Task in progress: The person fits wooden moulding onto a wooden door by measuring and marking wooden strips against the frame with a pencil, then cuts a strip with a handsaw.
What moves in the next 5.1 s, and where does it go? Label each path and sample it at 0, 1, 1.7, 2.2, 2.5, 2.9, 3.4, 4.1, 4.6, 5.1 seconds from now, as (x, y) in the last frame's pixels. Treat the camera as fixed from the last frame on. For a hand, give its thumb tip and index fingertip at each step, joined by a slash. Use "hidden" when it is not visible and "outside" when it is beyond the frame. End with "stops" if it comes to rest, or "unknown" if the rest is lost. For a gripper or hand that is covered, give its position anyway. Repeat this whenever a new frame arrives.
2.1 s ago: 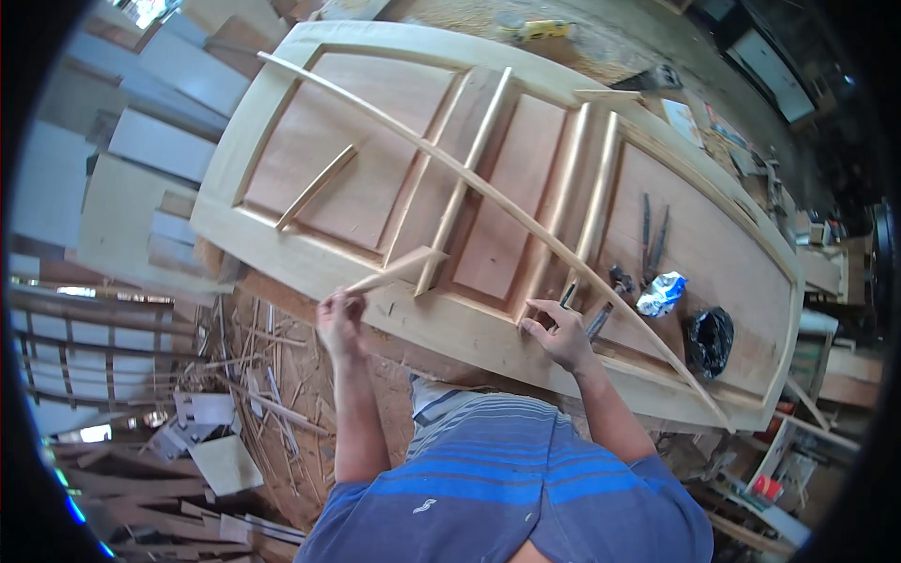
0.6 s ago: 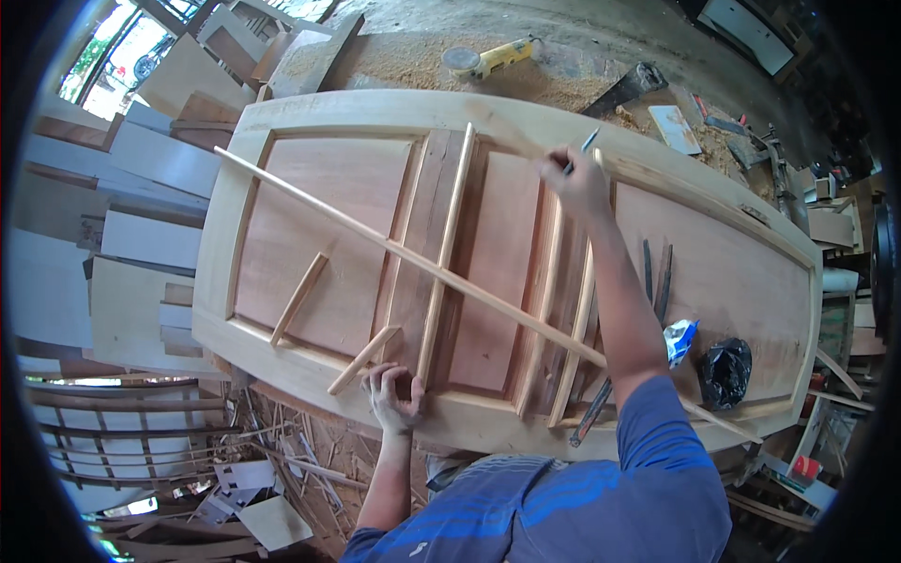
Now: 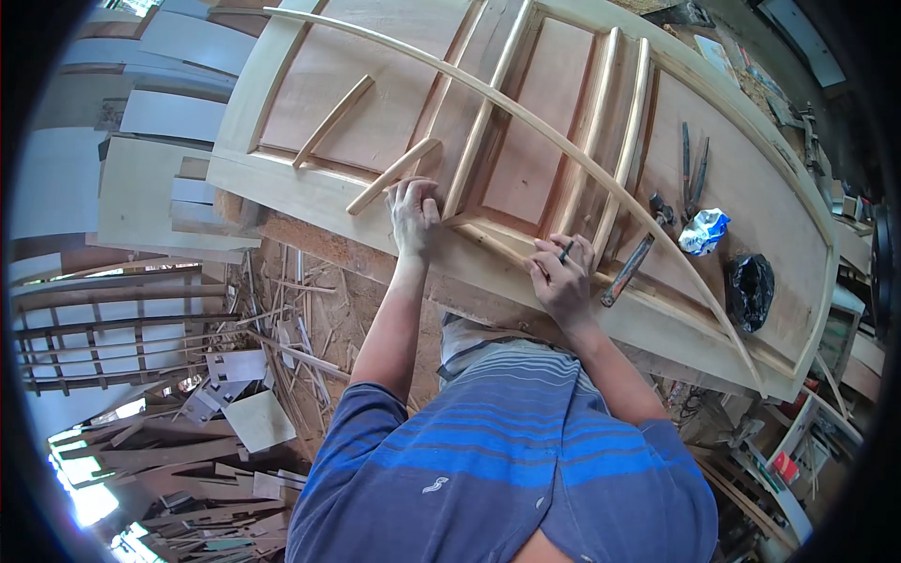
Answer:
dark green pencil: (566, 252) (548, 239) (594, 269) (576, 267) (575, 268) (575, 266) (584, 262) (580, 259) (574, 254) (567, 249)
left hand: (428, 199)/(433, 185) (446, 230)/(440, 211) (444, 231)/(433, 231) (443, 236)/(434, 235) (444, 238)/(434, 236) (446, 236)/(435, 232) (452, 232)/(442, 211) (446, 232)/(437, 211) stops
right hand: (530, 265)/(537, 259) (511, 256)/(524, 243) (550, 272)/(562, 256) (545, 273)/(545, 254) (546, 276)/(546, 255) (547, 276)/(546, 254) (553, 273)/(552, 252) (546, 269)/(553, 244) stops

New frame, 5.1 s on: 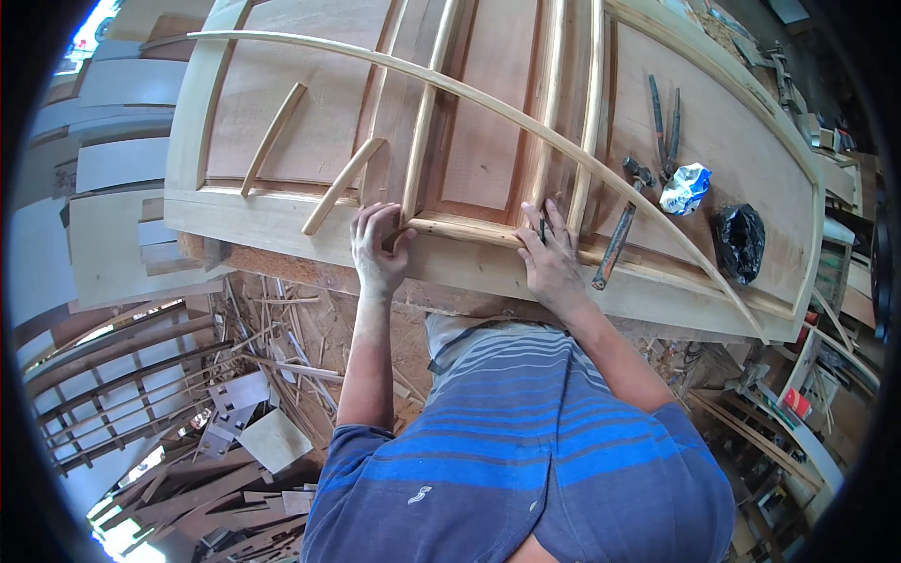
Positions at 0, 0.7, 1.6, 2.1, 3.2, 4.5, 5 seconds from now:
short wooden moulding strip: (467, 232) (467, 233) (468, 238) (470, 232) (469, 239) (467, 246) (459, 255)
dark green pencil: (542, 229) (547, 232) (554, 241) (556, 235) (557, 242) (543, 252) hidden
left hand: (411, 231)/(397, 207) (407, 235)/(395, 193) (453, 248)/(435, 225) (459, 239)/(437, 218) (460, 246)/(460, 223) (453, 252)/(451, 229) (444, 261)/(442, 245)
right hand: (523, 251)/(521, 233) (526, 256)/(520, 237) (530, 260)/(523, 238) (532, 254)/(526, 235) (532, 261)/(524, 239) (522, 266)/(517, 245) (516, 275)/(506, 257)

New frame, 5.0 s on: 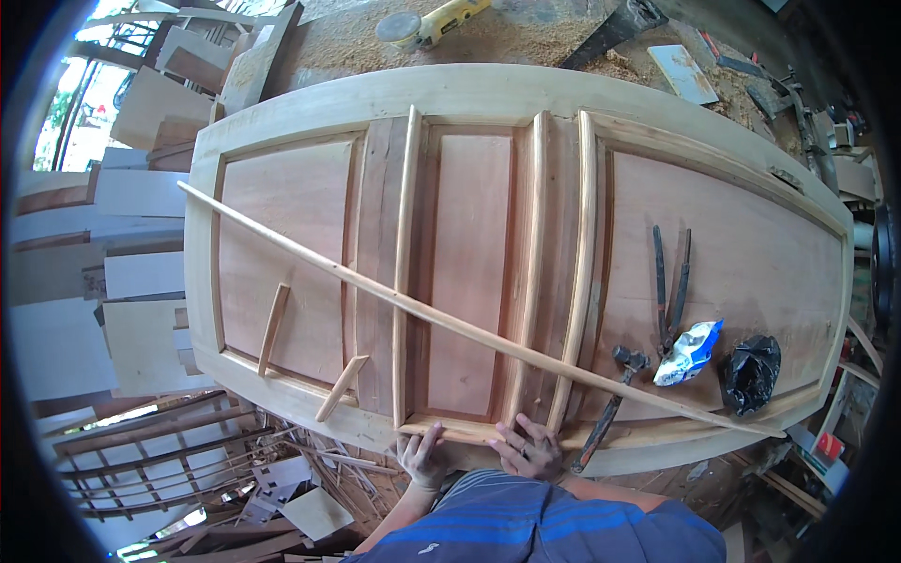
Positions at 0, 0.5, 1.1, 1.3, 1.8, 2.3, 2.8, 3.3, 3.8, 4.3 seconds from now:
short wooden moulding strip: (453, 435) (453, 437) (457, 436) (459, 415) (545, 131) (451, 106) (476, 111) stops
dark green pencil: hidden hidden (527, 442) (557, 449) (600, 160) (472, 82) (559, 79) (578, 78) (570, 76) (565, 77)
left hand: (442, 437)/(439, 424) (440, 438)/(436, 427) (456, 437)/(446, 428) (441, 435)/(431, 429) (491, 246)/(481, 208) (436, 132)/(414, 86) (428, 124)/(423, 99) stops
right hand: (506, 449)/(495, 439) (503, 452)/(490, 445) (512, 452)/(499, 448) (514, 444)/(512, 444) (547, 174)/(543, 159) (475, 115)/(464, 95) (535, 112)/(531, 97) (555, 110)/(543, 103) (538, 119)/(543, 106) (536, 120)/(540, 108)

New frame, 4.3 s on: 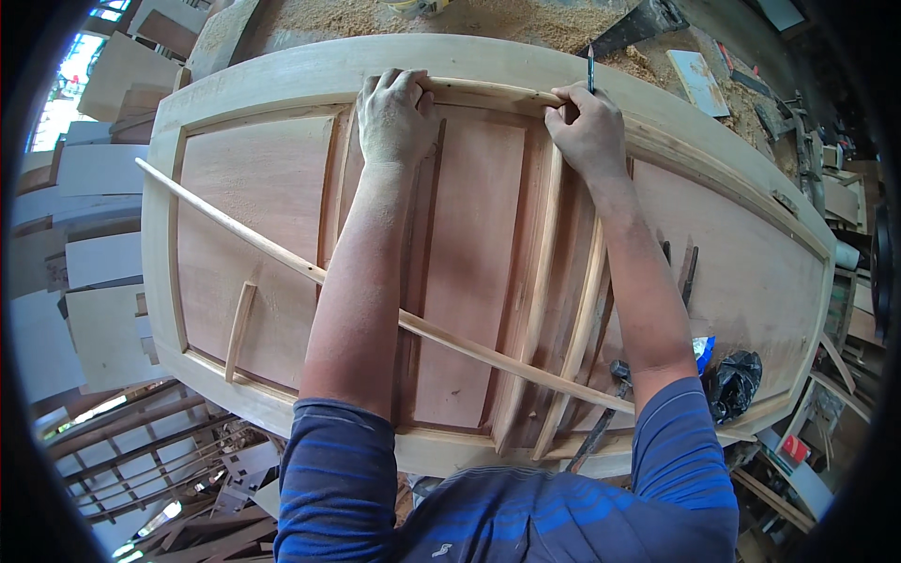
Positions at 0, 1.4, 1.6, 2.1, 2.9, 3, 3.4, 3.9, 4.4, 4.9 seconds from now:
short wooden moulding strip: (490, 91) (489, 91) (491, 91) (490, 90) (490, 91) (490, 91) (495, 90) (496, 91) (505, 85) (551, 374)
dark green pencil: (591, 69) (590, 72) (591, 72) (589, 73) (594, 79) (598, 81) (613, 86) (613, 87) (616, 92) (738, 430)
left hand: (425, 93)/(422, 76) (428, 93)/(422, 78) (427, 92)/(421, 75) (429, 94)/(420, 78) (429, 93)/(423, 74) (430, 93)/(423, 76) (430, 93)/(422, 76) (430, 91)/(422, 74) (438, 86)/(429, 68) (514, 349)/(517, 332)
right hand: (552, 110)/(557, 98) (552, 109)/(558, 95) (552, 108)/(559, 96) (554, 108)/(557, 94) (554, 110)/(559, 96) (554, 109)/(561, 95) (554, 109)/(568, 90) (554, 107)/(568, 90) (567, 102)/(575, 85) (574, 428)/(590, 432)

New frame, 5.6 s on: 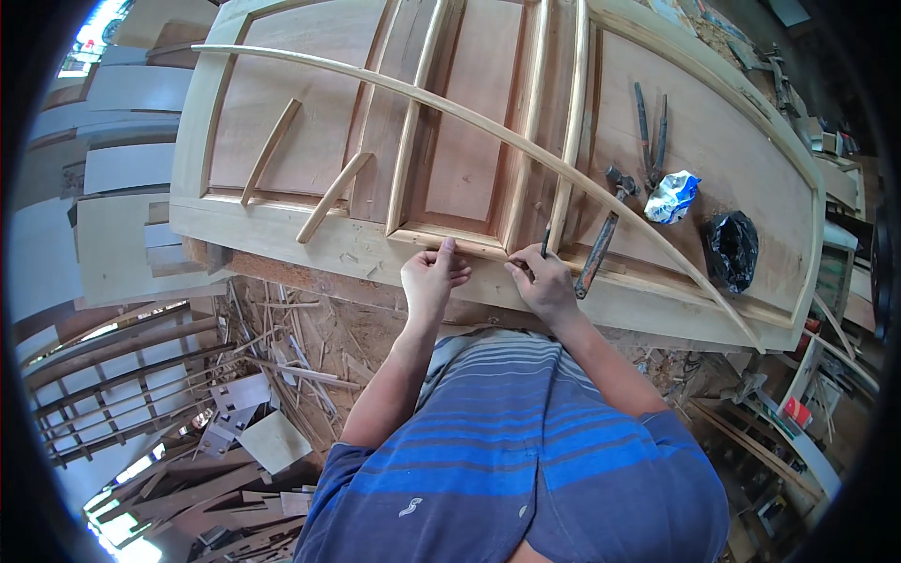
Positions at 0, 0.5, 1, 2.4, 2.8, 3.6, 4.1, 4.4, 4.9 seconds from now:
dark green pencil: (545, 242) (548, 238) (526, 231) (518, 220) (517, 214) (527, 218) (479, 265) (429, 261) (439, 254)
left hand: (447, 236)/(453, 256) (447, 236)/(452, 259) (448, 234)/(454, 256) (388, 235)/(403, 218) (388, 231)/(405, 221) (474, 261)/(479, 236) (478, 271)/(483, 249) (496, 280)/(496, 260) (487, 266)/(487, 246)
right hand: (509, 270)/(517, 257) (509, 265)/(513, 244) (501, 259)/(500, 240) (500, 257)/(501, 239) (500, 256)/(502, 241) (508, 260)/(509, 244) (440, 246)/(433, 229) (420, 254)/(414, 244) (428, 244)/(422, 239)

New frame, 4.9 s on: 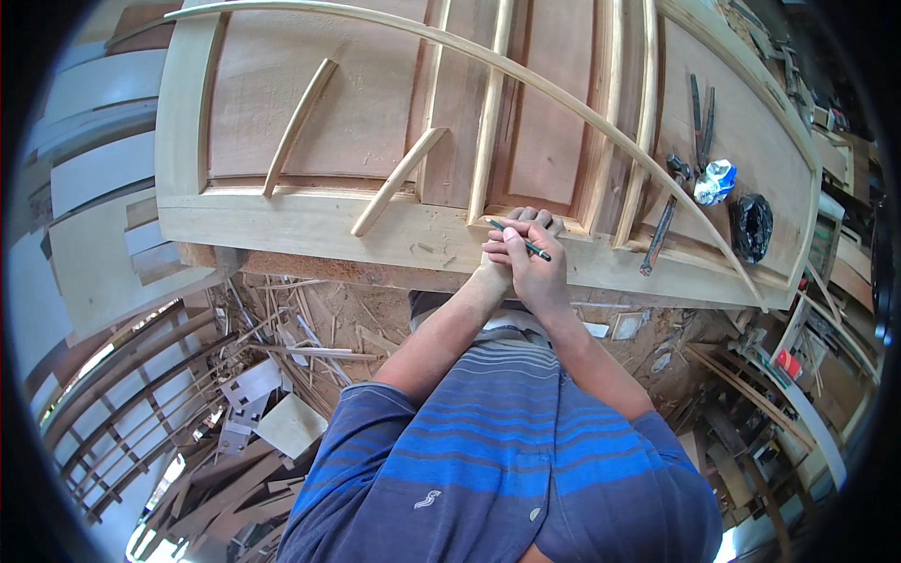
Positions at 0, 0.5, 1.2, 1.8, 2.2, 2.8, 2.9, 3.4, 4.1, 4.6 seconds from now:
short wooden moulding strip: (528, 228) (525, 228) (517, 231) (519, 230) (519, 229) (528, 224) (531, 223) (532, 239) (453, 333) (448, 366)
dark green pencil: (522, 241) (513, 240) (502, 241) (501, 240) (522, 246) (601, 242) (593, 243) (594, 259) (676, 203) (672, 182)
long thin wooden moulding strip: (581, 110) (581, 110) (581, 110) (581, 110) (581, 110) (581, 110) (581, 110) (581, 110) (577, 102) (560, 87)
left hand: (553, 245)/(552, 225) (545, 243)/(546, 222) (529, 242)/(532, 221) (528, 241)/(534, 220) (525, 241)/(529, 222) (544, 239)/(551, 220) (547, 239)/(553, 219) (540, 270)/(539, 259) (472, 328)/(464, 331) (461, 360)/(452, 366)
right hand: (511, 230)/(500, 224) (501, 231)/(492, 223) (493, 235)/(482, 225) (493, 235)/(483, 224) (502, 233)/(486, 229) (586, 244)/(590, 228) (581, 246)/(584, 230) (582, 266)/(583, 254) (670, 191)/(679, 180) (662, 176)/(669, 167)

